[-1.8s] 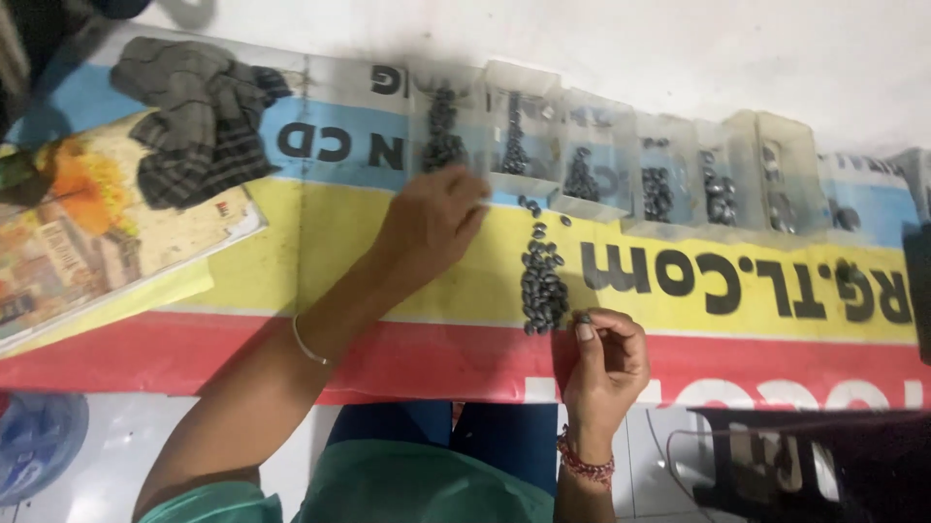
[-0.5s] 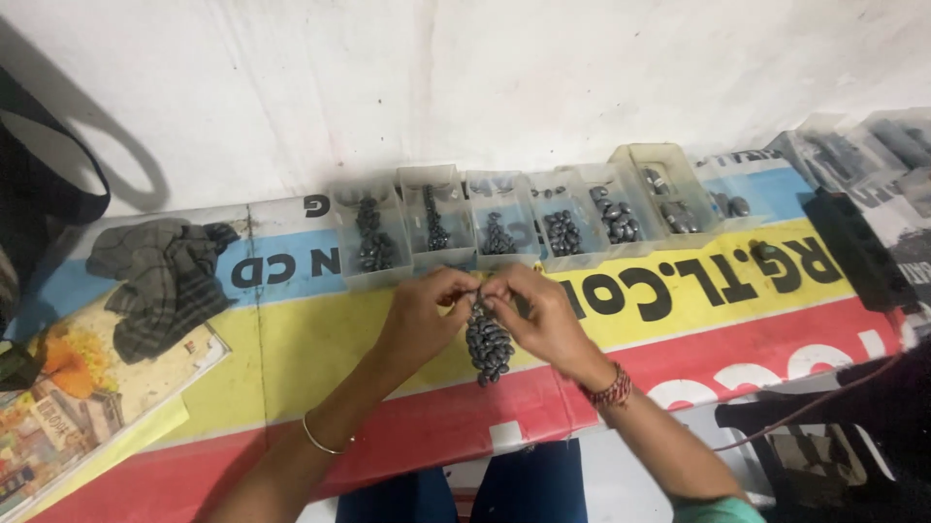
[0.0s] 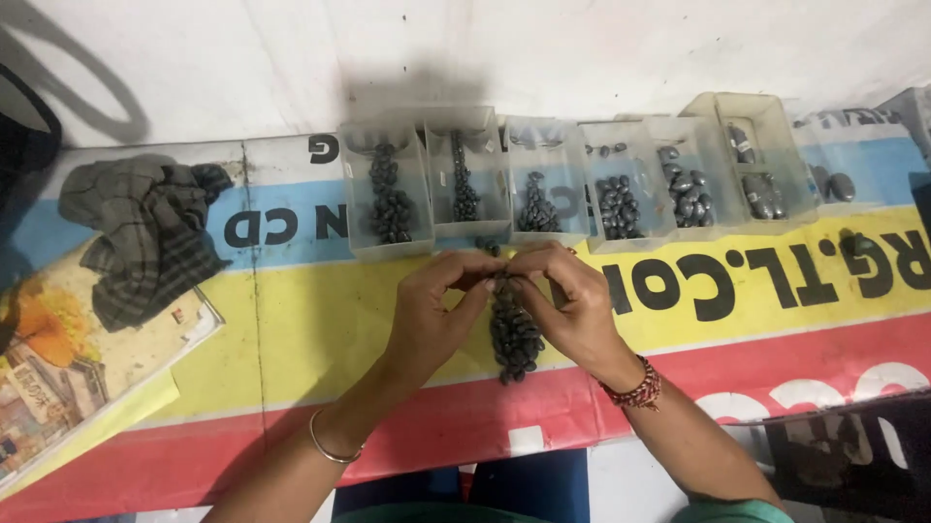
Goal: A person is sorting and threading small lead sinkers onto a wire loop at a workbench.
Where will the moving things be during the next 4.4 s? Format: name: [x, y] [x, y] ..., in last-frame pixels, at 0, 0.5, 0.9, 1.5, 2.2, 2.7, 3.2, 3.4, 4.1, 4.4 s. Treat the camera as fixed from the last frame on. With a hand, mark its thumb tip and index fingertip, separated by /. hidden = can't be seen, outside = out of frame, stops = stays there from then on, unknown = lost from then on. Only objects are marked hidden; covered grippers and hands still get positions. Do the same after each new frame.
small oval lead sinker: [502, 275] [509, 277] [510, 277] [523, 266] [524, 268] [521, 271] [521, 274] [523, 273] [533, 264] [550, 251]
left hand: [489, 276]/[500, 256] [497, 278]/[507, 260] [498, 280]/[501, 266] [444, 235]/[448, 223] [475, 259]/[480, 251] [498, 268]/[505, 263] [499, 271]/[509, 260] [500, 267]/[509, 259] [428, 219]/[426, 211] [457, 237]/[458, 226]
right hand: [512, 276]/[502, 266] [514, 277]/[510, 267] [514, 276]/[510, 269] [526, 263]/[524, 258] [524, 271]/[520, 263] [525, 271]/[521, 260] [524, 272]/[521, 264] [524, 271]/[520, 264] [536, 270]/[534, 255] [551, 255]/[548, 239]

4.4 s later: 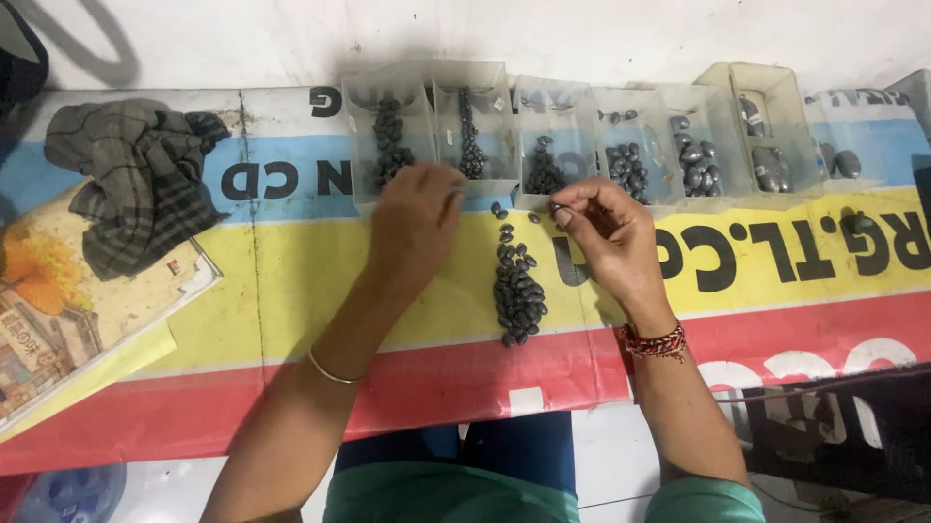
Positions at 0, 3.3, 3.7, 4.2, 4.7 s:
small oval lead sinker: [556, 208] hidden hidden [534, 211] [519, 230]
left hand: [459, 193]/[460, 181] outside [478, 202]/[477, 197] [488, 202]/[484, 208] [492, 208]/[487, 210]
right hand: [556, 212]/[554, 195] [537, 218]/[527, 215] [537, 216]/[529, 212] [536, 211]/[530, 201] [525, 237]/[511, 222]

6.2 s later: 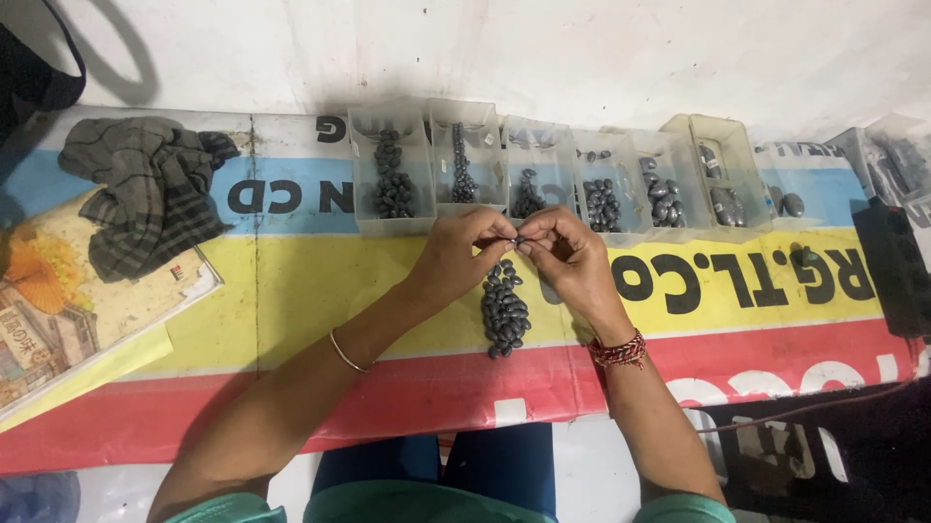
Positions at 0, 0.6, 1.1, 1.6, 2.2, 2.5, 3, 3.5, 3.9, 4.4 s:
small oval lead sinker: [522, 240] [527, 228] [531, 229] [531, 229] [525, 238] [522, 241] [522, 239] [522, 243] [521, 247] [541, 235]
small oval lead sinker: hidden [491, 236] [501, 238] [511, 239] [517, 238] hidden hidden hidden hidden hidden
small oval lead sinker: hidden hidden hidden hidden hidden [494, 258] [499, 249] [504, 241] [513, 245] hidden
left hand: [510, 241]/[512, 232] [449, 169]/[453, 163] [482, 237]/[487, 236] [503, 243]/[506, 239] [509, 241]/[513, 233] [456, 184]/[453, 175] [490, 252]/[495, 256] [497, 243]/[503, 231] [505, 248]/[508, 236] [403, 174]/[401, 164]
right hand: [520, 243]/[520, 230] [523, 239]/[525, 219] [533, 235]/[533, 217] [532, 236]/[533, 217] [515, 247]/[523, 230] [519, 246]/[522, 229] [535, 248]/[528, 237] [524, 250]/[525, 239] [519, 255]/[520, 241] [543, 245]/[540, 232]

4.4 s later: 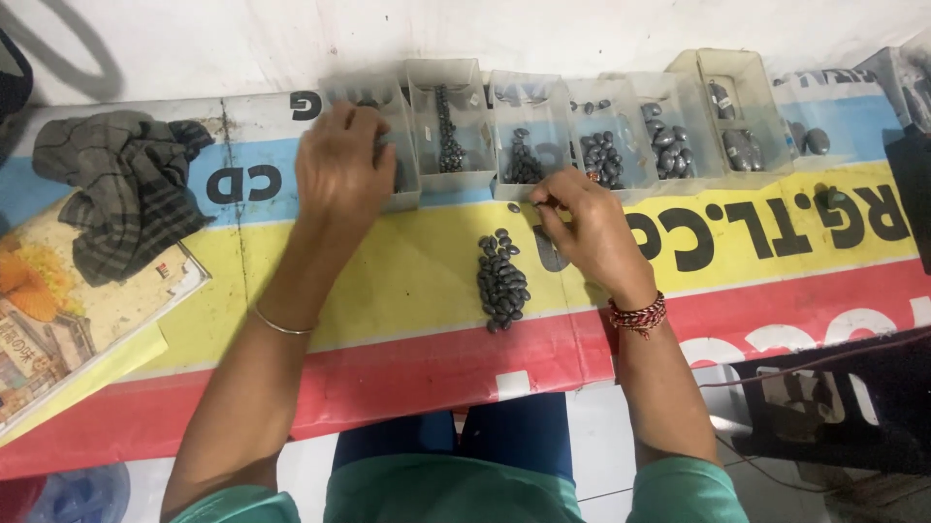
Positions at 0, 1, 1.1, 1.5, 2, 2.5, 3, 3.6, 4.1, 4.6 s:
small oval lead sinker: [534, 200] [510, 219] [509, 219] [510, 218] [511, 216] [512, 215] [511, 210] hidden hidden hidden
small oval lead sinker: [514, 208] [501, 219] [500, 221] [497, 217] [496, 217] [496, 217] hidden hidden hidden hidden
left hand: [384, 147]/[379, 136] [496, 222]/[492, 218] [496, 220]/[493, 218] [494, 223]/[494, 213] [487, 223]/[487, 223] [490, 226]/[495, 213] [484, 224]/[486, 202] [472, 218]/[471, 214] [463, 222]/[463, 216] [483, 229]/[481, 234]
right hand: [536, 211]/[532, 197] [517, 221]/[510, 211] [517, 225]/[508, 215] [507, 226]/[504, 217] [509, 220]/[509, 216] [516, 218]/[512, 199] [516, 214]/[511, 202] [504, 224]/[491, 218] [508, 229]/[499, 225] [511, 241]/[502, 232]

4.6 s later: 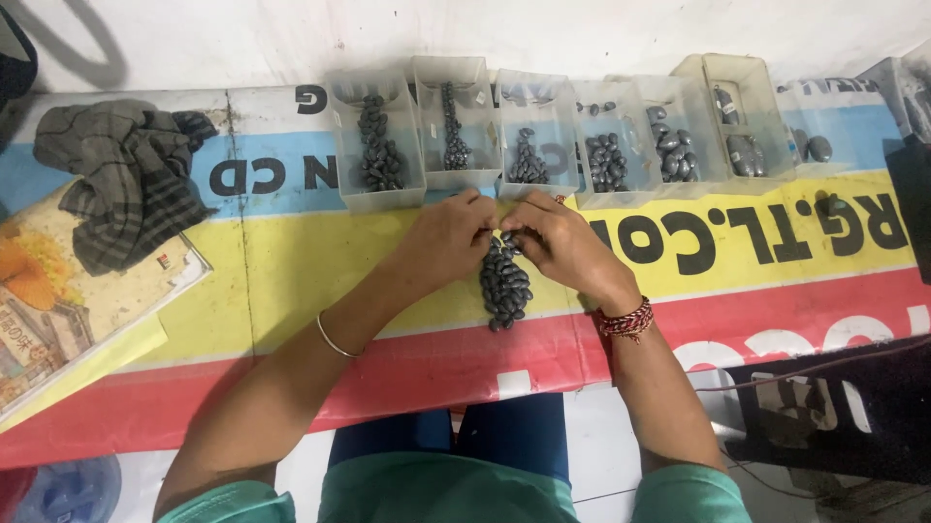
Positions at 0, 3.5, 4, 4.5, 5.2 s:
small oval lead sinker: hidden hidden hidden [482, 193] [510, 181]
small oval lead sinker: hidden [479, 201] [455, 173] [475, 169] [492, 182]
left hand: [485, 227]/[483, 232] [475, 199]/[477, 198] [446, 178]/[451, 165] [468, 174]/[478, 150] [488, 187]/[495, 167]
right hand: [513, 239]/[504, 230] [692, 301]/[686, 259] [463, 206]/[450, 211] [487, 197]/[482, 184] [516, 186]/[519, 170]

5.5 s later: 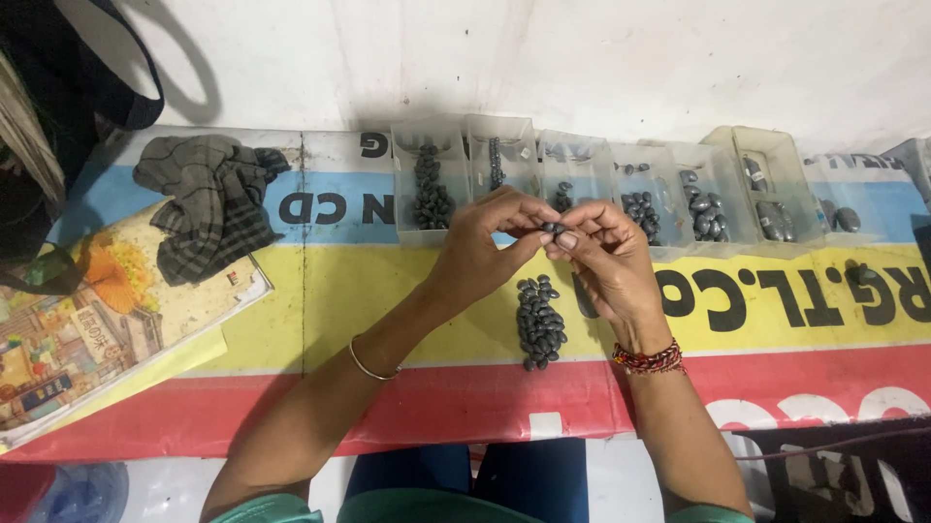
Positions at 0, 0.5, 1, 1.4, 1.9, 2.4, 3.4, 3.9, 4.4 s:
small oval lead sinker: [559, 230] [554, 232] [567, 246] [563, 258] [552, 249] [549, 243] [557, 249] [546, 254] [548, 245]
small oval lead sinker: hidden hidden hidden [529, 263] [541, 243] [539, 240] hidden hidden hidden
small oval lead sinker: hidden hidden hidden hidden hidden hidden hidden [538, 247] [524, 231]
left hand: [546, 231]/[552, 213] [484, 195]/[491, 175] [517, 279]/[523, 266] [523, 272]/[524, 256] [539, 248]/[543, 235] [539, 246]/[542, 233] [518, 298]/[523, 290] [534, 250]/[540, 241] [518, 236]/[523, 226]
right hand: [563, 237]/[566, 222] [553, 240]/[560, 223] [568, 250]/[564, 233] [562, 262]/[557, 247] [553, 259]/[548, 243] [547, 252]/[546, 235] [557, 254]/[554, 238] [546, 261]/[543, 243] [545, 254]/[547, 237]

